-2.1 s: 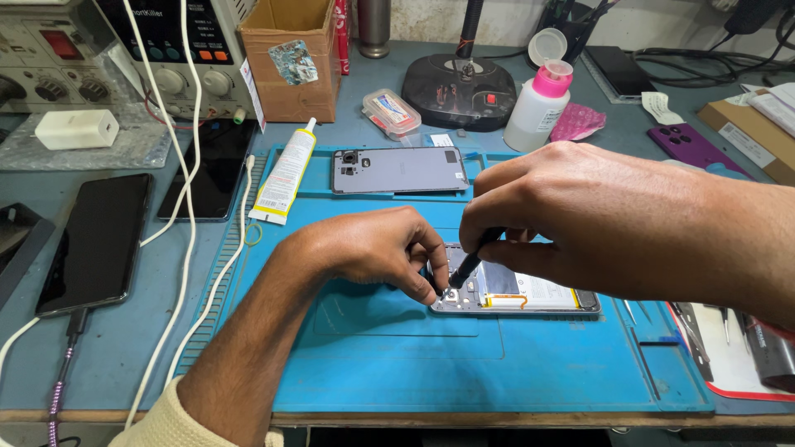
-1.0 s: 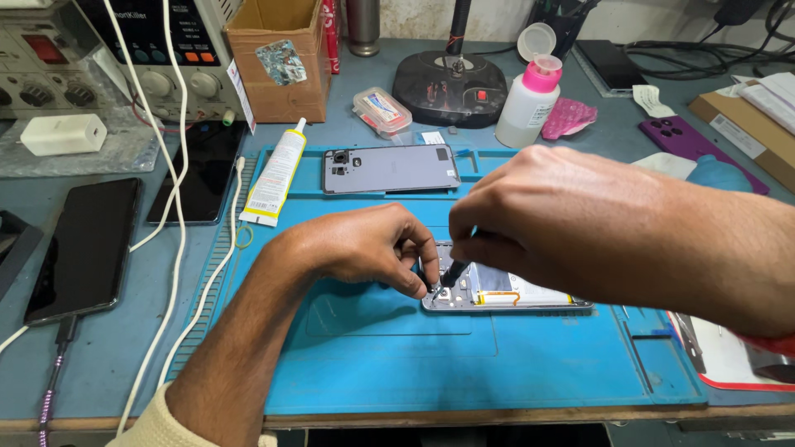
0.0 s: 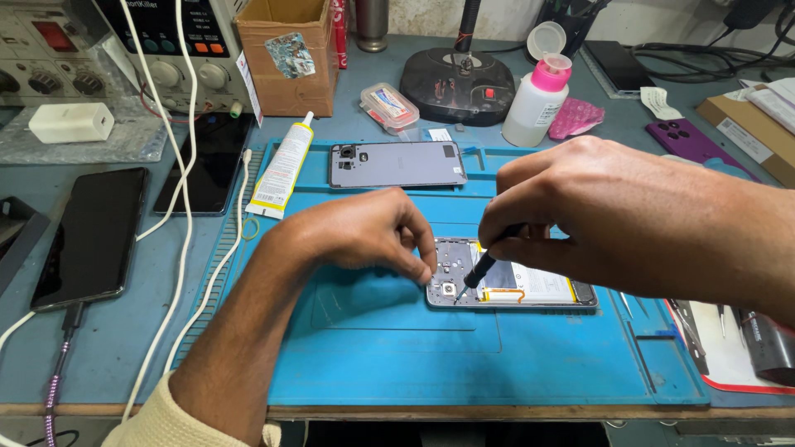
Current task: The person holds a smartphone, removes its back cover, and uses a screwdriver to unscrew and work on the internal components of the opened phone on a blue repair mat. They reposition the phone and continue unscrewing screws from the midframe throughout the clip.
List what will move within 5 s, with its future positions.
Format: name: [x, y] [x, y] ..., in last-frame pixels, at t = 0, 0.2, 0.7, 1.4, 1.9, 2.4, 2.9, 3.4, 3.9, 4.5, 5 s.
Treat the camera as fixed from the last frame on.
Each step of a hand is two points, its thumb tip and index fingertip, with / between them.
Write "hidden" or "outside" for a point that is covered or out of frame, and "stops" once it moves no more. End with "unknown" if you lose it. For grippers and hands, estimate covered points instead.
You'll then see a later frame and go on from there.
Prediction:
black precision screwdriver: [486, 262] [487, 260] [475, 268] [486, 265] [489, 257] [491, 253] [487, 216] [474, 218] [474, 223] [471, 210] [475, 221]
left hand: [421, 285]/[428, 276] [422, 257]/[425, 242] [382, 228]/[387, 218] [446, 278]/[463, 251] [441, 310]/[465, 282] [444, 307]/[466, 277] [414, 243]/[411, 228] [399, 229]/[394, 217] [399, 210]/[393, 198] [407, 234]/[410, 223] [428, 266]/[442, 251]
right hand: [512, 256]/[491, 247] [512, 253]/[489, 242] [461, 275]/[457, 270] [497, 281]/[469, 271] [492, 273]/[471, 255] [504, 264]/[485, 251] [508, 210]/[488, 194] [484, 218]/[473, 202] [489, 213]/[521, 209] [475, 228]/[478, 200] [491, 221]/[487, 214]

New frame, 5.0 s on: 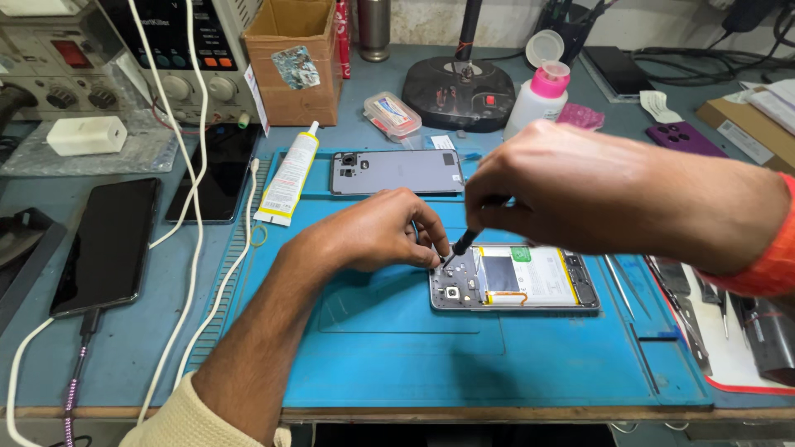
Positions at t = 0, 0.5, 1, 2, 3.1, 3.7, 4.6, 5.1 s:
black precision screwdriver: [477, 226] [476, 220] [470, 207] [459, 217] [457, 211] [462, 204] [484, 195] [519, 226]
left hand: [432, 271]/[445, 256] [432, 270]/[443, 256] [405, 256]/[407, 246] [446, 249]/[477, 169] [425, 273]/[435, 241] [429, 272]/[435, 249] [427, 263]/[432, 252] [431, 267]/[423, 253]
right hand: [493, 225]/[489, 218] [494, 226]/[472, 209] [488, 203]/[468, 190] [462, 201]/[483, 202] [450, 228]/[438, 219] [475, 209]/[459, 193] [497, 196]/[484, 179] [537, 233]/[521, 212]

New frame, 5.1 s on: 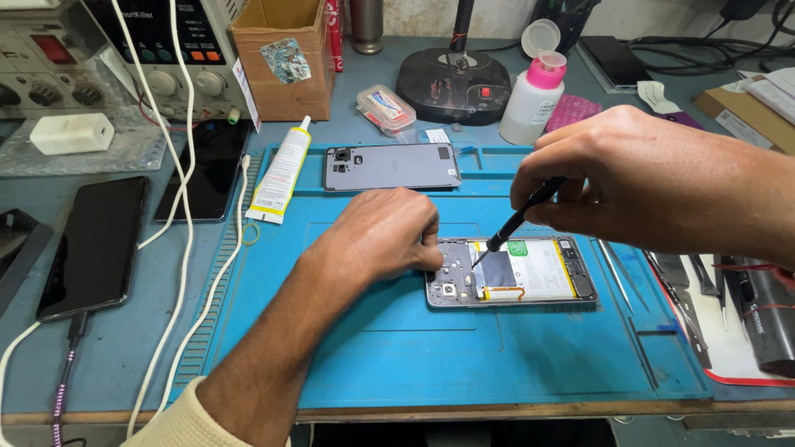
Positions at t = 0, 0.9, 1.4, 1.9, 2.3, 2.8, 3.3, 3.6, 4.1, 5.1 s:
black precision screwdriver: [517, 220] [502, 225] [508, 218] [507, 221] [508, 217] [507, 223] [502, 203] [502, 197] [498, 199] [495, 193]
left hand: [428, 263]/[420, 249] [423, 260]/[427, 243] [423, 259]/[417, 248] [457, 263]/[468, 245] [453, 263]/[473, 251] [450, 252]/[469, 239] [442, 254]/[450, 233] [441, 246]/[447, 225] [439, 243]/[448, 224] [500, 233]/[487, 147]
right hand: [535, 227]/[518, 205] [507, 223]/[514, 211] [516, 233]/[533, 205] [524, 224]/[555, 207] [503, 234]/[488, 201] [515, 236]/[501, 217] [515, 206]/[498, 188] [513, 200]/[498, 180] [499, 193]/[505, 185] [490, 206]/[451, 161]

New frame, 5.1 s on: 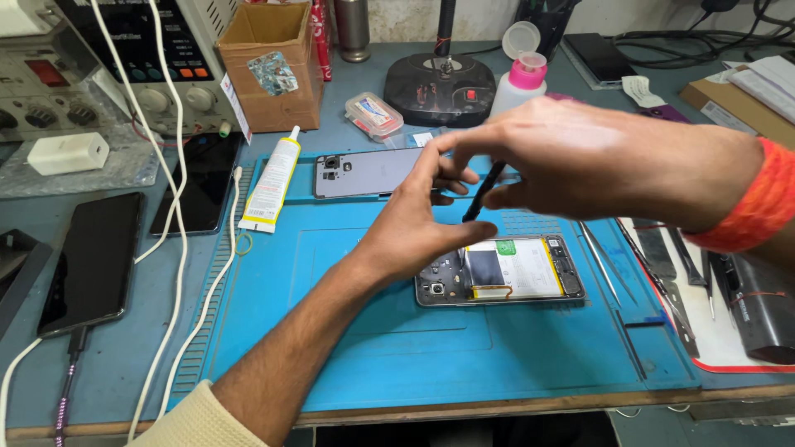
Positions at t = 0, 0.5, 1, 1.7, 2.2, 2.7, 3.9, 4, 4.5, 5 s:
black precision screwdriver: [483, 192] [482, 196] [481, 203] [485, 193] [485, 143] [448, 171] [435, 176] [435, 171] [439, 168] [441, 171]
left hand: [490, 231]/[474, 147] [460, 234]/[476, 203] [447, 232]/[471, 216] [443, 236]/[461, 222] [394, 233]/[390, 223] [391, 234]/[396, 226] [454, 222]/[443, 139] [432, 213]/[437, 146] [440, 210]/[444, 144] [452, 206]/[442, 134]
right hand: [478, 206]/[439, 163] [480, 212]/[464, 190] [493, 191]/[507, 181] [501, 197]/[479, 189] [482, 153]/[477, 137] [444, 173]/[437, 113] [426, 193]/[414, 121] [432, 193]/[416, 122] [428, 191]/[423, 112] [431, 189]/[429, 107]

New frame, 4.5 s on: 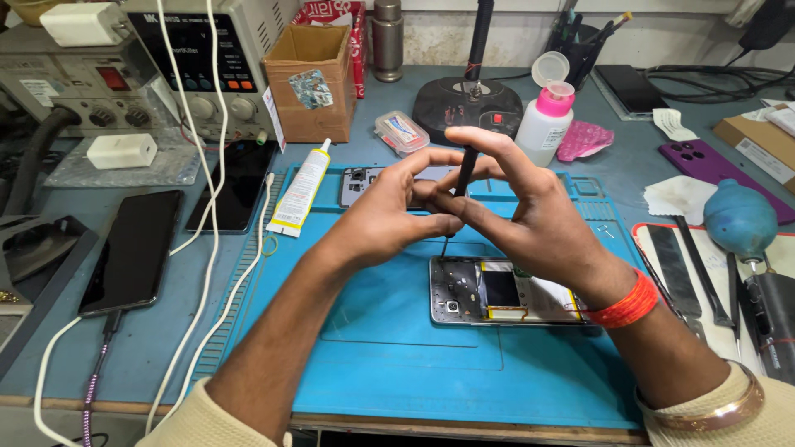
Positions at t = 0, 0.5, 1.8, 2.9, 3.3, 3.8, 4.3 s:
left hand: [460, 230]/[468, 165] [471, 226]/[467, 155] [289, 134]/[286, 102] [465, 235]/[482, 194] [454, 226]/[459, 209] [455, 253]/[457, 230] [431, 267]/[440, 252]

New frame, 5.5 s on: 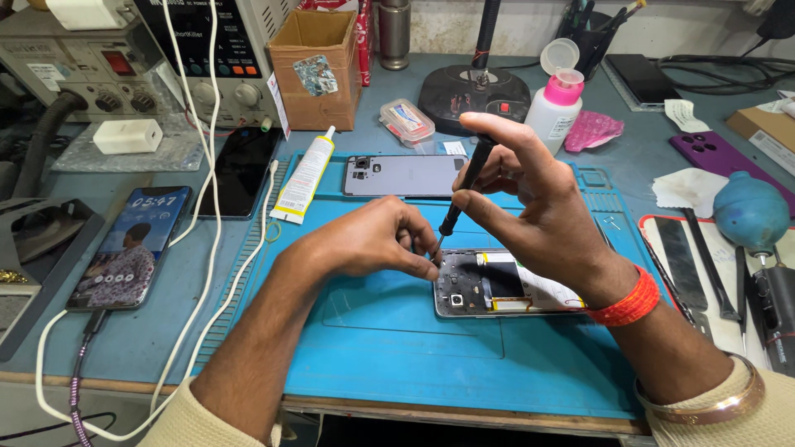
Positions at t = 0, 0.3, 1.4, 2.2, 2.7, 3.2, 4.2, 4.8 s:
black precision screwdriver: [463, 191] [467, 188] [489, 200] [490, 198] [498, 162] stops
left hand: [428, 279]/[431, 262] [428, 274]/[428, 258] [431, 247]/[432, 234] [446, 266]/[445, 240] [426, 256]/[424, 243] [405, 238]/[381, 217] [378, 211]/[348, 176] [370, 233]/[339, 182]
right hand: [459, 201]/[468, 119] [463, 199]/[479, 115] [481, 206]/[469, 136] [479, 206]/[471, 134] [489, 170]/[519, 88] [496, 161]/[528, 82] [496, 164]/[522, 84] [494, 166]/[520, 87]

